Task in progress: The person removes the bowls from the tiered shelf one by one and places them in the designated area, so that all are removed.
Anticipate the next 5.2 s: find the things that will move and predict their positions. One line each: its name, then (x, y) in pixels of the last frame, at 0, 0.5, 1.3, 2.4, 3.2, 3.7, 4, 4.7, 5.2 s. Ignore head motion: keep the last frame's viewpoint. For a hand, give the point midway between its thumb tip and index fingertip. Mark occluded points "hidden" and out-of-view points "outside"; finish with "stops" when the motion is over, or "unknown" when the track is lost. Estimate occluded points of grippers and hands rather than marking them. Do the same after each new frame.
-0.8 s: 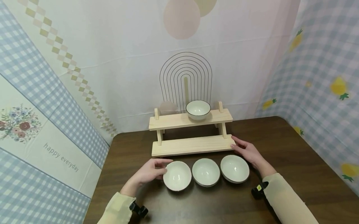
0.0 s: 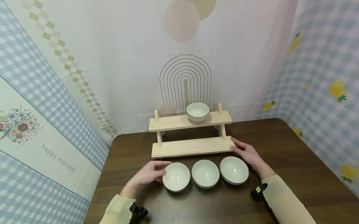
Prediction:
left hand: (171, 168) (171, 168) (168, 157) (182, 112) (188, 109) stops

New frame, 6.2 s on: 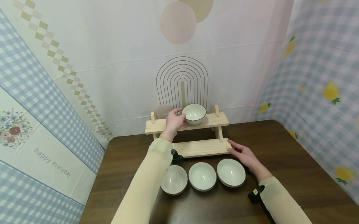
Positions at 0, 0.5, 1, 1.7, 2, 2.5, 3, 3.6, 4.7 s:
white bowl with dark rim: (194, 114) (194, 115) (192, 120) (175, 142) (167, 147) (152, 159) (144, 170) (141, 180) (143, 183)
left hand: (185, 112) (185, 113) (182, 119) (166, 139) (159, 144) (143, 155) (135, 165) (135, 172) (138, 175)

